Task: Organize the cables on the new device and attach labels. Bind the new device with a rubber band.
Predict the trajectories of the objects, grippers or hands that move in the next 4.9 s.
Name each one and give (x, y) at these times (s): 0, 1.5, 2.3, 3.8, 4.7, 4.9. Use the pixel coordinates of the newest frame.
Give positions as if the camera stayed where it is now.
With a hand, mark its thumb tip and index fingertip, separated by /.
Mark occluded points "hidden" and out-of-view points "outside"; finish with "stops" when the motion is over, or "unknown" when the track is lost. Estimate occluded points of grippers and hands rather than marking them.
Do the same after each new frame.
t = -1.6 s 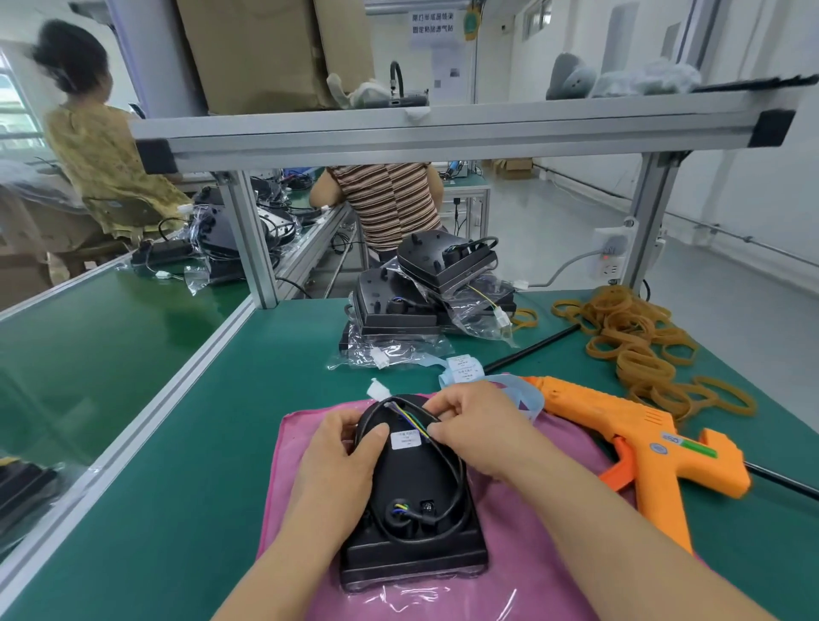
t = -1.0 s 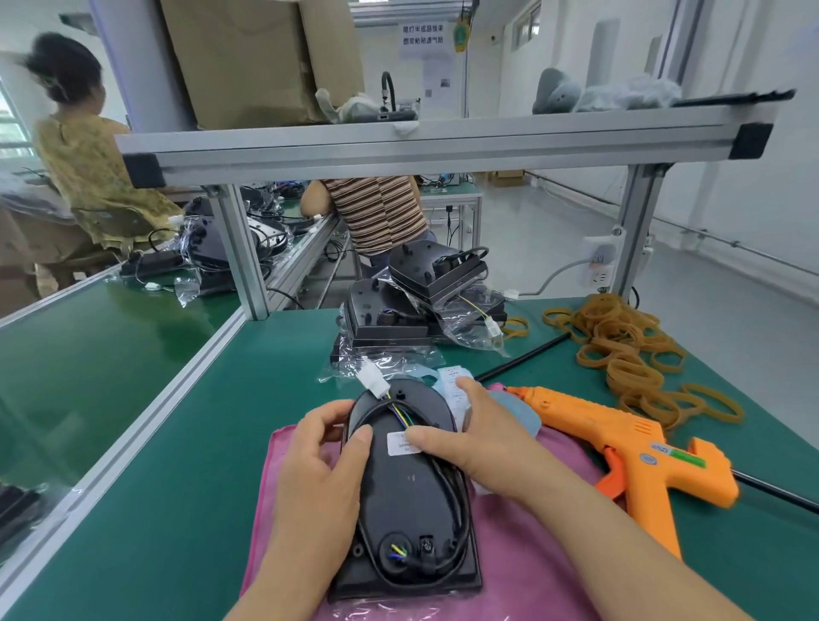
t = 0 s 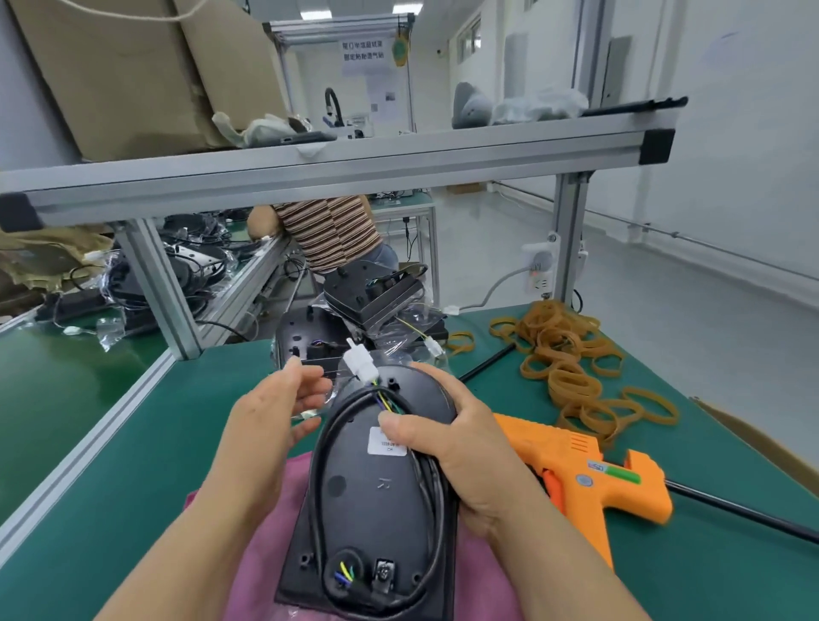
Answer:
black and red tail light with coiled cable: (377, 493) hidden (349, 539) (316, 539) (316, 550) (302, 557)
tan rubber band: hidden hidden (217, 478) (276, 467) (280, 509) (271, 512)

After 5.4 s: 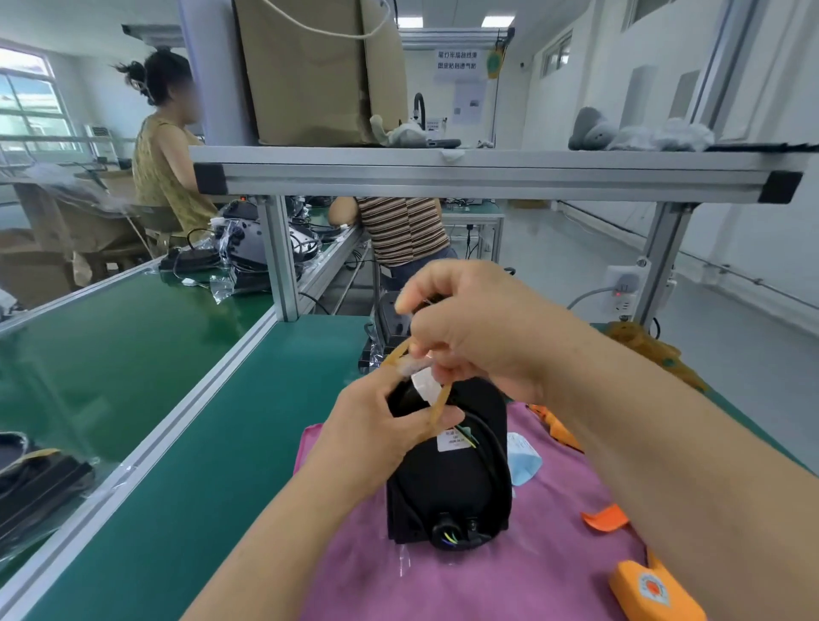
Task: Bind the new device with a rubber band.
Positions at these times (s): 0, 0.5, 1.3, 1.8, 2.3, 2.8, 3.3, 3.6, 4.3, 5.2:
black and red tail light with coiled cable: (449, 464) (465, 462) (478, 461) (470, 457) (466, 450) (500, 470) (497, 467) (509, 461) (461, 406) (475, 525)
tan rubber band: (422, 378) (490, 382) (511, 420) (505, 419) (467, 412) (472, 393) (481, 386) (486, 369) (499, 480) (484, 575)
left hand: (461, 414)/(454, 372) (462, 428)/(458, 368) (472, 437)/(463, 368) (460, 425)/(458, 366) (426, 449)/(418, 377) (434, 399)/(428, 405) (403, 382)/(420, 386) (404, 413)/(431, 358) (425, 381)/(408, 368) (411, 370)/(399, 394)
right hand: (417, 335)/(404, 320) (488, 339)/(478, 300) (521, 387)/(520, 375) (462, 468)/(460, 354) (466, 424)/(469, 344) (484, 382)/(474, 384) (481, 396)/(471, 365) (496, 378)/(471, 368) (496, 389)/(497, 422) (498, 347)/(493, 360)

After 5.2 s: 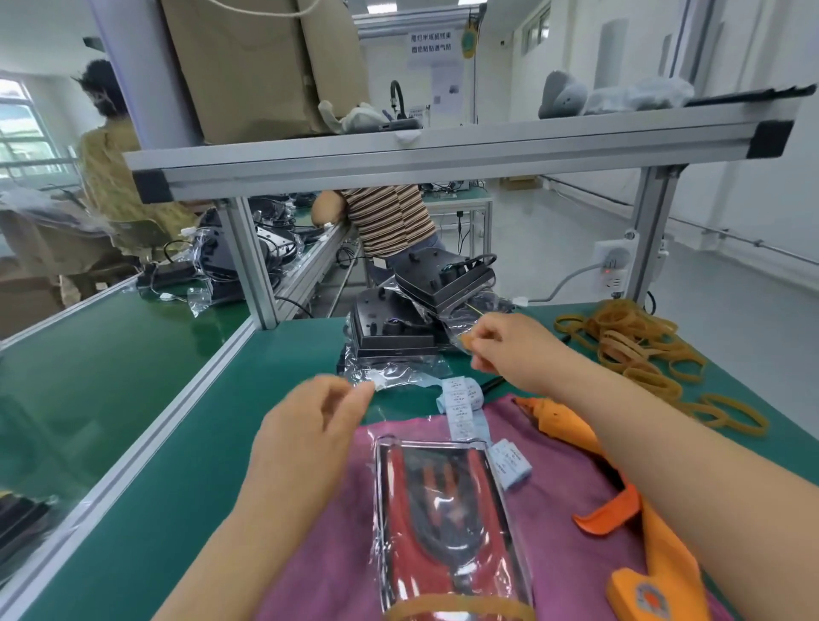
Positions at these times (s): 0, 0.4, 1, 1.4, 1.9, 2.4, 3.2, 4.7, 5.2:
black and red tail light with coiled cable: (450, 538) (450, 538) (446, 551) (455, 557) (408, 554) (405, 480) (427, 519) (401, 559) (432, 526)
tan rubber band: (458, 606) (458, 606) (454, 595) outside outside (421, 559) (438, 612) (423, 618) (449, 609)
tan rubber band: (468, 341) (403, 438) (334, 438) (315, 441) (298, 446) (294, 418) (342, 430) (362, 429) (448, 443)
left hand: (370, 378)/(363, 403) (404, 380)/(378, 419) (321, 442)/(339, 404) (319, 426)/(327, 446) (321, 418)/(350, 459) (319, 423)/(350, 388) (394, 441)/(416, 390) (388, 492)/(387, 474) (411, 502)/(418, 410)
right hand: (474, 340)/(469, 355) (429, 396)/(420, 400) (417, 456)/(430, 435) (427, 452)/(439, 443) (394, 390)/(404, 382) (410, 376)/(425, 373) (423, 409)/(448, 410) (375, 396)/(366, 385) (519, 366)/(467, 301)

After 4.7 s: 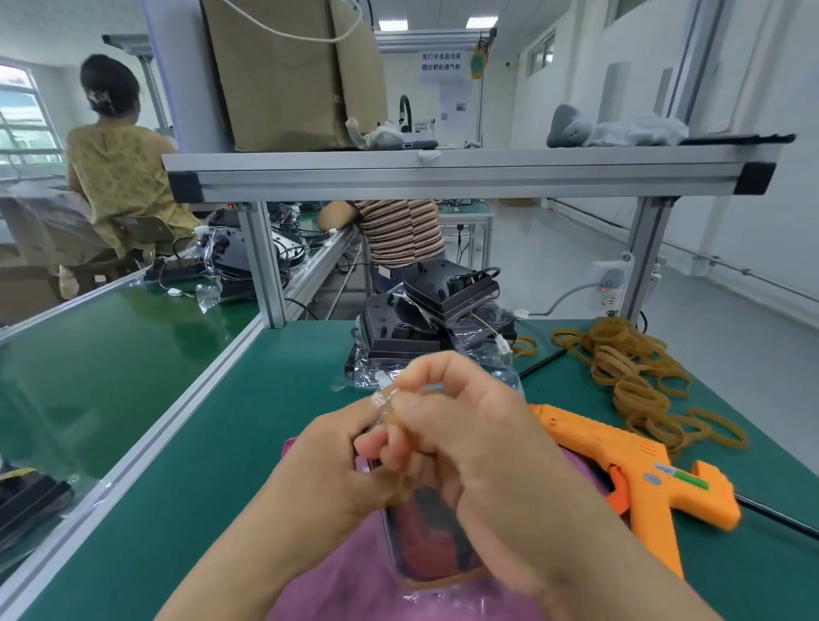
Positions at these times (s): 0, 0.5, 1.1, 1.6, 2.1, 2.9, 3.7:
black and red tail light with coiled cable: (435, 519) (453, 498) (460, 498) (422, 495) (451, 480) (466, 485) (419, 415)
tan rubber band: (442, 581) (465, 574) (476, 577) (464, 580) (465, 563) (466, 582) hidden
tan rubber band: (390, 416) (470, 429) (485, 477) (435, 484) (447, 448) (466, 426) hidden
left hand: (412, 472)/(411, 457) (432, 482)/(438, 403) (434, 502)/(442, 421) (384, 486)/(393, 416) (423, 429)/(406, 381) (414, 431)/(418, 438) (399, 468)/(398, 374)
right hand: (405, 387)/(393, 378) (538, 363)/(494, 307) (532, 417)/(532, 379) (550, 447)/(551, 439) (467, 379)/(453, 396) (508, 364)/(450, 401) (444, 459)/(433, 359)

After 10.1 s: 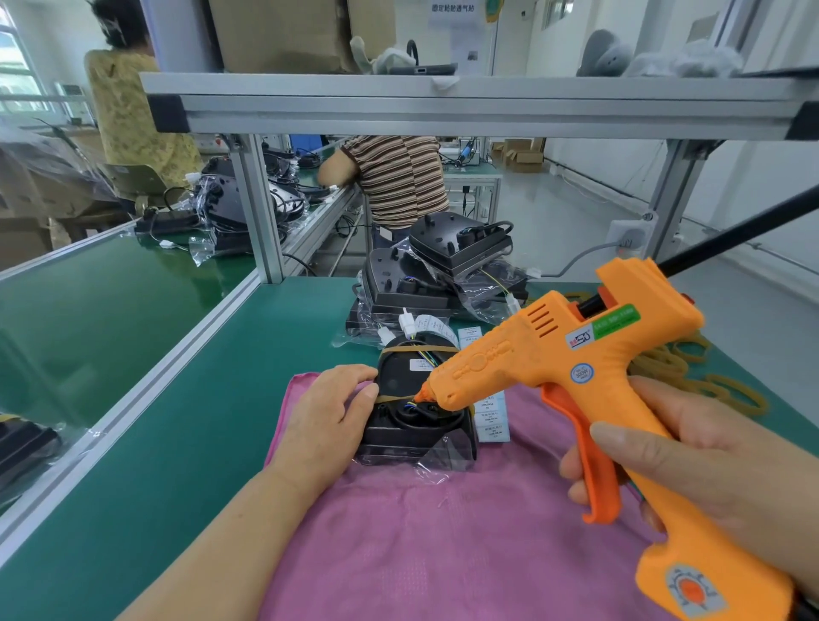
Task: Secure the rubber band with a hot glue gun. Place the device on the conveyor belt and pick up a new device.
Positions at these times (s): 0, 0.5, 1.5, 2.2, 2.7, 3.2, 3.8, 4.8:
black and red tail light with coiled cable: (417, 407) (417, 407) (417, 407) (413, 403) (279, 369) (21, 377) outside outside
tan rubber band: (417, 348) (417, 348) (417, 348) (417, 344) (276, 289) outside outside outside
tan rubber band: (394, 398) (394, 398) (394, 398) (439, 393) (285, 364) outside outside outside

